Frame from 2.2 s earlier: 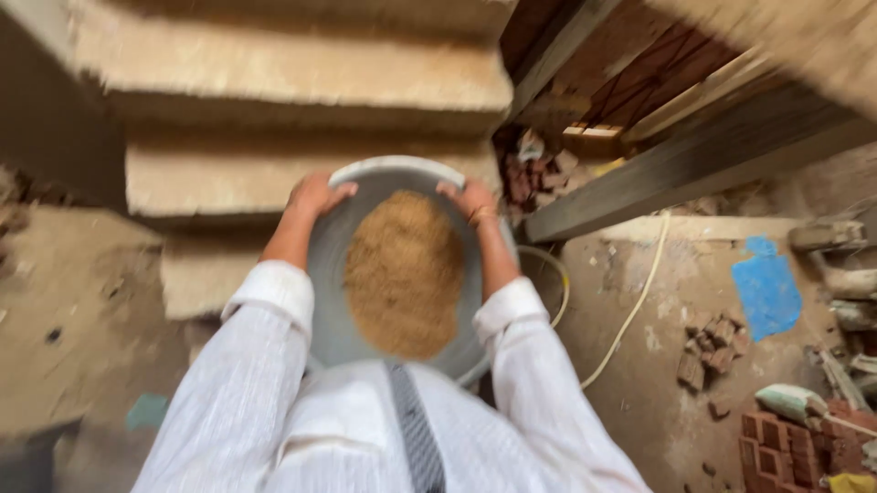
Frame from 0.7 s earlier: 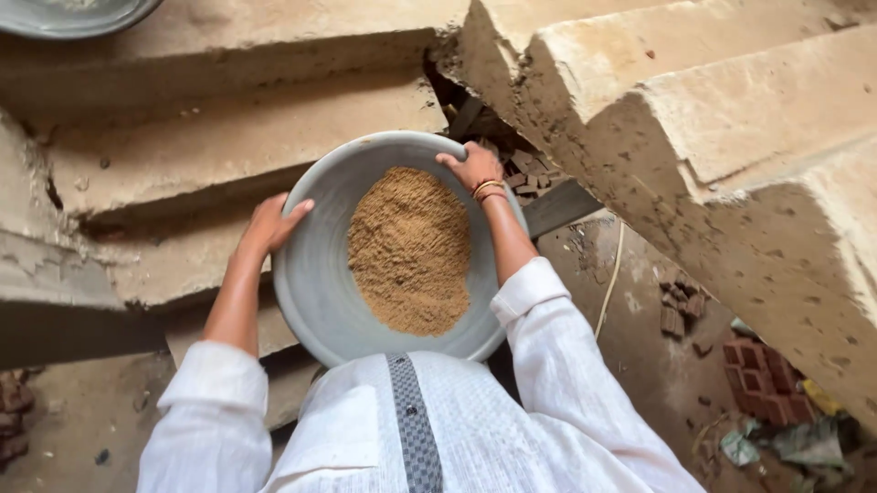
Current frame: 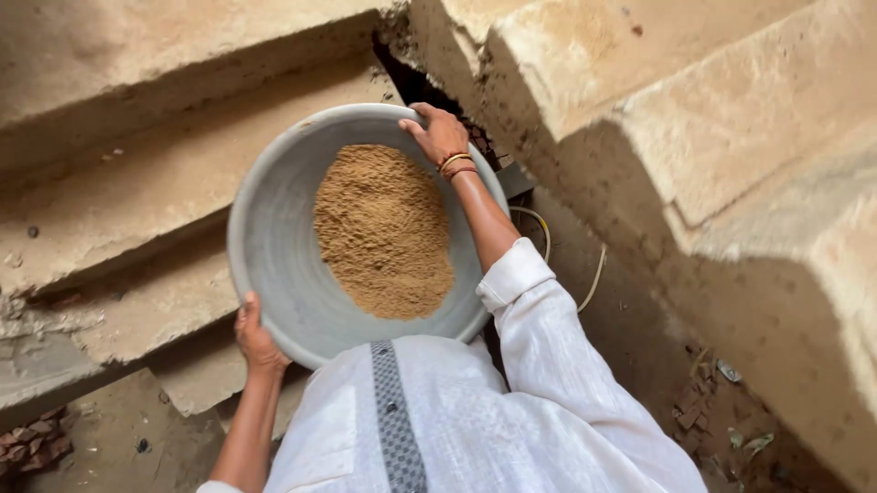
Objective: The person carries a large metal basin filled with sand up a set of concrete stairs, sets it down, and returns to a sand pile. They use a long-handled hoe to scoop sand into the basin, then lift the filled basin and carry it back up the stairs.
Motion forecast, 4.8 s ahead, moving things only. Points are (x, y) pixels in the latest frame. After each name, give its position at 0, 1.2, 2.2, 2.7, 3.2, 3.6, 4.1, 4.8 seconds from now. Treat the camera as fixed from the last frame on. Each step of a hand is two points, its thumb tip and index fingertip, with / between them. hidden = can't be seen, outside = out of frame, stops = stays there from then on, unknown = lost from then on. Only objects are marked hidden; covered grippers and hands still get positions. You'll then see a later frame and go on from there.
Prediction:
large grey metal basin: (367, 240) outside outside outside outside hidden hidden hidden
metal basin with cement-crusted bottom: outside outside outside outside outside (119, 250) (188, 290) (183, 426)
left hand: (251, 291)/(263, 282) outside/(454, 12) (83, 108)/(116, 141) outside (27, 208)/(54, 200) (127, 378)/(154, 370) (211, 433)/(225, 413) outside
right hand: (400, 121)/(414, 103) outside (279, 156)/(282, 143) (370, 282)/(379, 274) (286, 200)/(285, 191) outside outside outside

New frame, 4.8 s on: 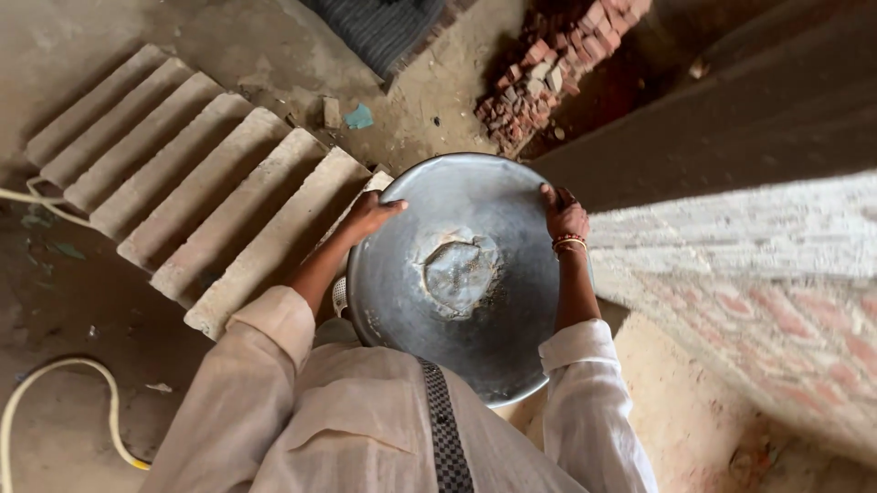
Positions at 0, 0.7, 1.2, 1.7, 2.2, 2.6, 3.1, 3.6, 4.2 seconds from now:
metal basin with cement-crusted bottom: (463, 278) (427, 205) (359, 177) (275, 180) (203, 166) (207, 137) (182, 107) (131, 93) (90, 90)
left hand: (407, 206)/(375, 195) (331, 164)/(310, 157) (248, 171)/(240, 182) (175, 205)/(172, 217) (108, 195)/(105, 210) (119, 152)/(110, 171) (93, 113)/(87, 135) (55, 113)/(61, 131) (0, 96)/(7, 121)
right hand: (544, 184)/(555, 189) (453, 86)/(472, 77) (347, 47)/(366, 35) (221, 66)/(234, 39) (142, 52)/(156, 26) (156, 38)/(168, 18) (143, 5)/outside (74, 0)/outside outside

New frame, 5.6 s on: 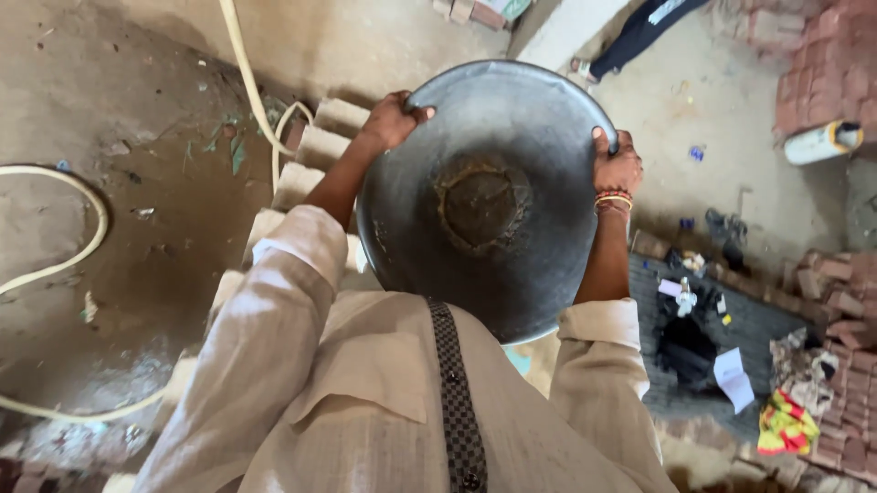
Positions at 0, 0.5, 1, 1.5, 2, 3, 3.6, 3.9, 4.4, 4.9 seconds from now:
metal basin with cement-crusted bottom: (486, 201) (443, 133) (446, 106) (465, 76) (451, 36) outside outside outside outside outside
left hand: (433, 112)/(416, 105) (372, 65)/(356, 65) (392, 36)/(377, 35) outside outside outside outside outside outside outside
right hand: (597, 129)/(612, 137) (516, 36)/(535, 39) (513, 26)/(527, 33) (540, 23)/(550, 36) outside outside outside outside outside outside

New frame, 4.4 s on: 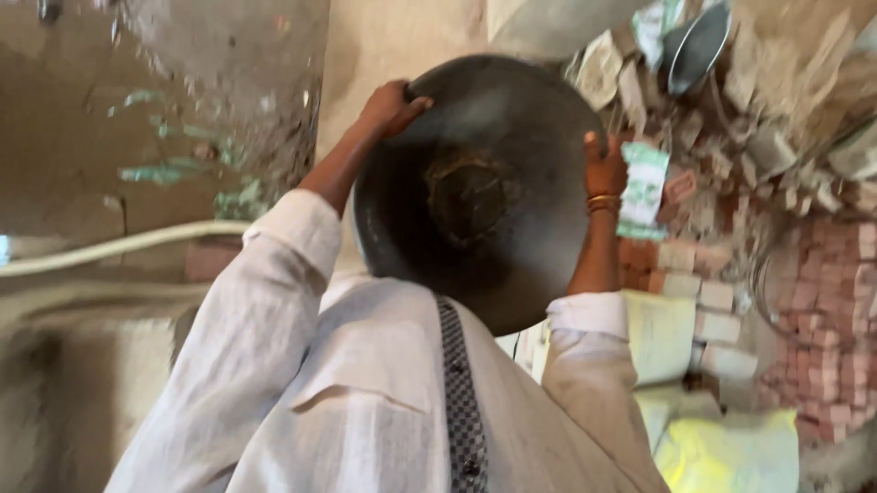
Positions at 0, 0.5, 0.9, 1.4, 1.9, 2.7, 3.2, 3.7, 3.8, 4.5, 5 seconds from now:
metal basin with cement-crusted bottom: (476, 194) (453, 92) outside outside outside outside outside outside outside outside outside
left hand: (430, 105)/(410, 97) outside outside outside outside outside outside outside outside outside outside
right hand: (589, 133)/(611, 133) outside outside outside outside outside outside outside outside outside outside

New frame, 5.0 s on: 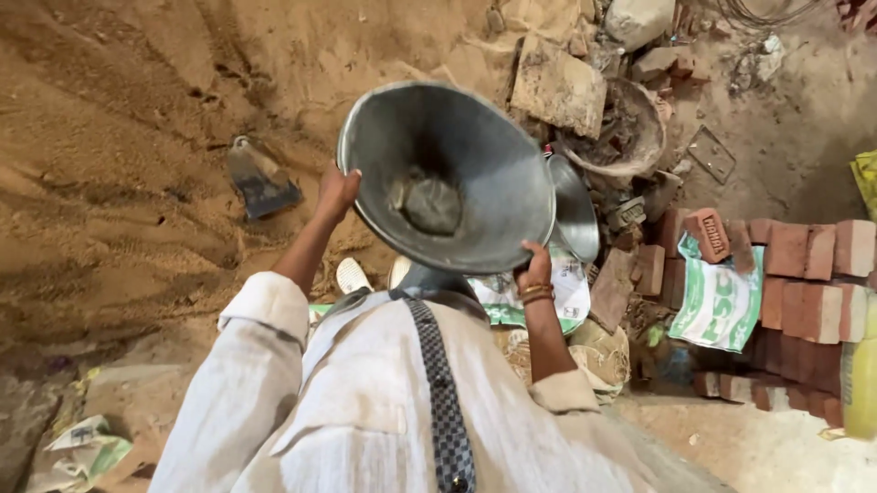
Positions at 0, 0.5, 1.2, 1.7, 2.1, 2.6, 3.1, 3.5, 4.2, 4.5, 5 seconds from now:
metal basin with cement-crusted bottom: (445, 181) (411, 135) stops
long-handled hoe: (260, 175) (260, 175) (259, 176) (269, 171) (242, 156) (240, 149) (163, 68) outside (210, 87) (262, 132) (282, 143)
left hand: (357, 170)/(341, 168) (337, 206)/(331, 211) (261, 177)/(286, 183) (268, 163)/(272, 164) (229, 121)/(233, 124) (177, 136)/(191, 146) (204, 195)/(183, 197) (92, 21)/(102, 34) (255, 114)/(254, 117) (296, 136)/(301, 138) (308, 145)/(325, 162)
right hand: (524, 242)/(528, 230) (477, 208)/(487, 199) (447, 143)/(444, 140) (365, 155)/(364, 149) (307, 116)/(309, 118) (193, 82)/(192, 103) outside/(55, 10) outside (349, 81)/(355, 82) (376, 110)/(377, 111) (304, 134)/(312, 150)

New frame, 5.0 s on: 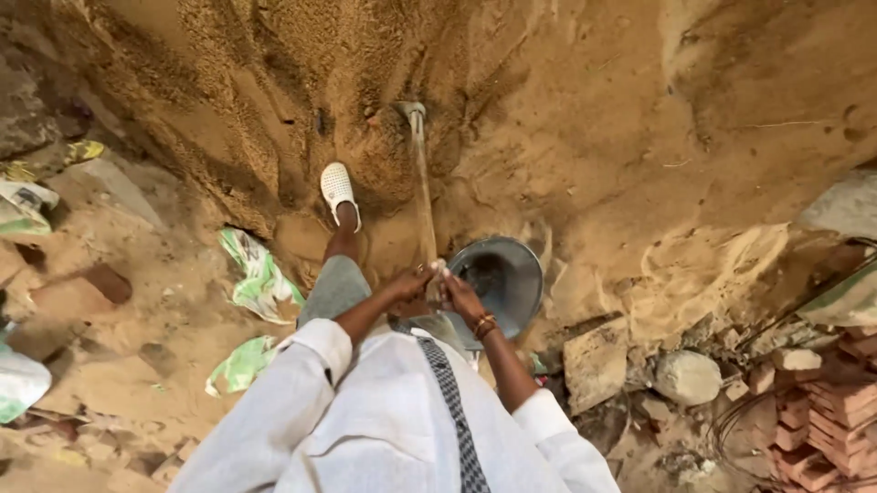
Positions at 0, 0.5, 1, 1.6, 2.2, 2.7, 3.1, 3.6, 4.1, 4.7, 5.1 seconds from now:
long-handled hoe: (422, 196) (424, 177) (492, 276) (520, 262) (462, 164) (430, 223) (467, 247) (481, 357) (556, 253) (425, 277) (454, 269)
left hand: (435, 264)/(429, 283) (380, 226)/(372, 241) (497, 239)/(497, 246) (534, 243)/(528, 255) (480, 254)/(471, 265) (447, 299)/(444, 313) (487, 262)/(486, 271) (490, 328)/(489, 330) (557, 261)/(545, 267) (425, 353)/(419, 362) (458, 305)/(459, 317)
right hand: (444, 273)/(433, 280) (422, 208)/(418, 216) (527, 434)/(524, 417) (501, 413)/(511, 408) (436, 286)/(435, 275) (430, 308)/(426, 313) (490, 350)/(491, 350) outside (508, 341)/(520, 333) (401, 364)/(399, 371) (445, 336)/(441, 337)

